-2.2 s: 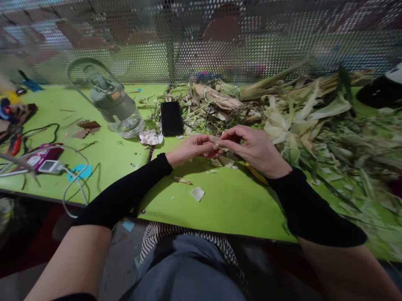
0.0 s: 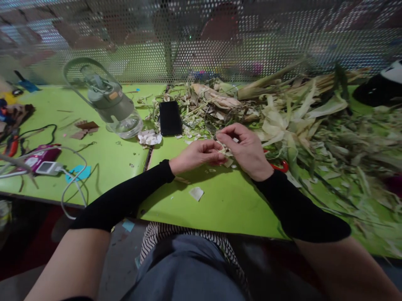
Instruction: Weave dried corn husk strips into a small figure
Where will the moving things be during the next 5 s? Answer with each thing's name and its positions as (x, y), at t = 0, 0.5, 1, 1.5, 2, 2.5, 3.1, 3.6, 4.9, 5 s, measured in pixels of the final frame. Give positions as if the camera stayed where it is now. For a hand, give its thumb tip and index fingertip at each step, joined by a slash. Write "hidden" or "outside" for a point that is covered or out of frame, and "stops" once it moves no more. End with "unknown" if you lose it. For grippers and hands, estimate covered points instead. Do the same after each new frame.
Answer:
small woven corn husk figure: (225, 151) (214, 137) (219, 134) (215, 136) (221, 127) (234, 87) (254, 42) (267, 51) (247, 53) (248, 52)
left hand: (230, 156)/(223, 155) (220, 137)/(215, 142) (216, 136)/(216, 137) (214, 137)/(210, 139) (220, 132)/(213, 135) (236, 84)/(225, 95) (265, 11)/(234, 57) (279, 31)/(255, 61) (252, 37)/(236, 58) (253, 39)/(232, 61)
right hand: (216, 135)/(219, 137) (215, 136)/(218, 138) (218, 129)/(220, 134) (214, 132)/(220, 135) (218, 123)/(222, 129) (231, 82)/(234, 91) (265, 27)/(266, 45) (278, 13)/(273, 46) (249, 40)/(244, 72) (247, 43)/(244, 70)

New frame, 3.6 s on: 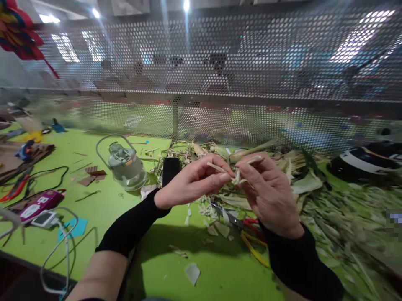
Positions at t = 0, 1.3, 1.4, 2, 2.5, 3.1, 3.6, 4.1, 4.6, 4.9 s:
small woven corn husk figure: (236, 176) (225, 162) (226, 161) (227, 161) (221, 163) (220, 156) (222, 162) (223, 170) (236, 180) (238, 182)
left hand: (239, 179)/(230, 177) (227, 161)/(219, 159) (227, 161)/(217, 159) (226, 163)/(212, 172) (220, 162)/(214, 169) (222, 158)/(221, 155) (225, 168)/(221, 162) (226, 172)/(221, 169) (236, 184)/(236, 189) (238, 188)/(240, 195)
right hand: (238, 160)/(241, 167) (226, 158)/(225, 169) (225, 159)/(226, 169) (217, 167)/(218, 169) (224, 164)/(221, 162) (221, 159)/(224, 158) (225, 158)/(227, 163) (230, 162)/(240, 180) (236, 154)/(246, 175) (234, 154)/(243, 174)

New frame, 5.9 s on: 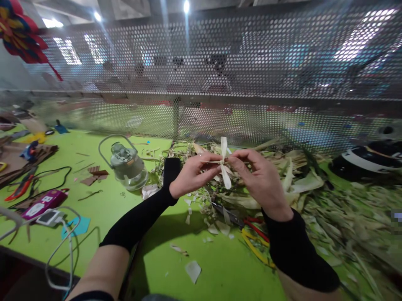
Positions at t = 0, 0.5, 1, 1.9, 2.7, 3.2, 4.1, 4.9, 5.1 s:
small woven corn husk figure: (223, 162) (224, 158) (220, 157) (213, 156) (214, 157) stops
left hand: (224, 168)/(224, 163) (220, 160)/(225, 162) (221, 158)/(219, 155) (218, 156)/(212, 154) (216, 159)/(214, 155) (222, 162)/(216, 156) (223, 163)/(215, 162) (224, 165)/(218, 165) (222, 159)/(219, 164)
right hand: (228, 156)/(228, 161) (230, 157)/(232, 156) (223, 169)/(212, 170) (216, 169)/(208, 172) (214, 167)/(210, 167) (219, 157)/(221, 153) (219, 159)/(218, 157) (220, 163)/(211, 156) (222, 162)/(213, 154)

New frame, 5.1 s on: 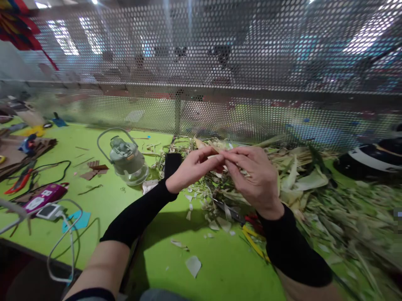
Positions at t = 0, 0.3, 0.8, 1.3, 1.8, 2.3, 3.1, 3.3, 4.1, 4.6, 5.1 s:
small woven corn husk figure: (220, 156) (220, 159) (220, 162) (218, 162) (221, 162) (224, 166) (223, 166) (224, 166) (223, 160) (225, 161) (227, 163)
left hand: (228, 156)/(224, 161) (226, 168)/(227, 175) (228, 162)/(226, 166) (227, 163)/(226, 167) (225, 160)/(225, 165) (228, 167)/(227, 169) (229, 168)/(229, 169) (228, 168)/(229, 168) (228, 166)/(227, 160) (229, 166)/(226, 162) (231, 164)/(228, 158)
right hand: (227, 159)/(217, 151) (223, 158)/(220, 153) (225, 162)/(221, 158) (223, 165)/(217, 163) (224, 165)/(221, 163) (228, 160)/(222, 160) (231, 166)/(227, 166) (232, 168)/(229, 169) (231, 162)/(228, 166) (231, 163)/(230, 167) (235, 162)/(234, 166)

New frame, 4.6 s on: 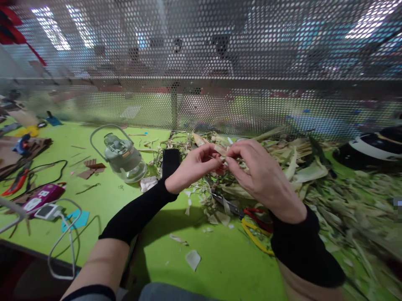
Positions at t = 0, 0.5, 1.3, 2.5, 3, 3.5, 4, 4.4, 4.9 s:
right hand: (229, 157)/(228, 161) (233, 156)/(232, 160) (231, 157)/(229, 162) (231, 160)/(231, 162) (229, 160)/(228, 162) (228, 158)/(227, 159) (229, 158)/(226, 159) (231, 158)/(228, 162) (231, 156)/(229, 153)

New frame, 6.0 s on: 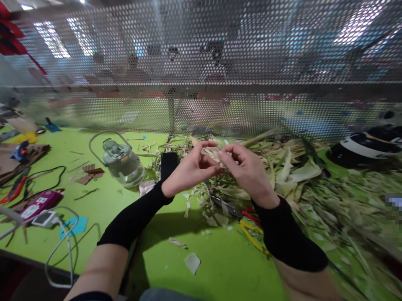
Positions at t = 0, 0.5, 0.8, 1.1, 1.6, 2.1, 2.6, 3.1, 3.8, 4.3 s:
small woven corn husk figure: (215, 156) (223, 162) (227, 162) (218, 148) (216, 150) (218, 148) (220, 158) (209, 160) (216, 162) (247, 292)
left hand: (224, 170)/(217, 148) (224, 174)/(224, 157) (229, 167)/(226, 158) (223, 157)/(212, 143) (223, 156)/(219, 148) (220, 157)/(215, 153) (226, 165)/(223, 164) (222, 169)/(220, 165) (223, 173)/(222, 171) outside/(243, 271)
right hand: (217, 151)/(220, 158) (226, 143)/(228, 149) (229, 143)/(229, 147) (223, 145)/(226, 146) (219, 151)/(221, 150) (224, 153)/(223, 145) (218, 149)/(221, 156) (210, 160)/(207, 153) (214, 160)/(214, 161) (245, 270)/(257, 278)

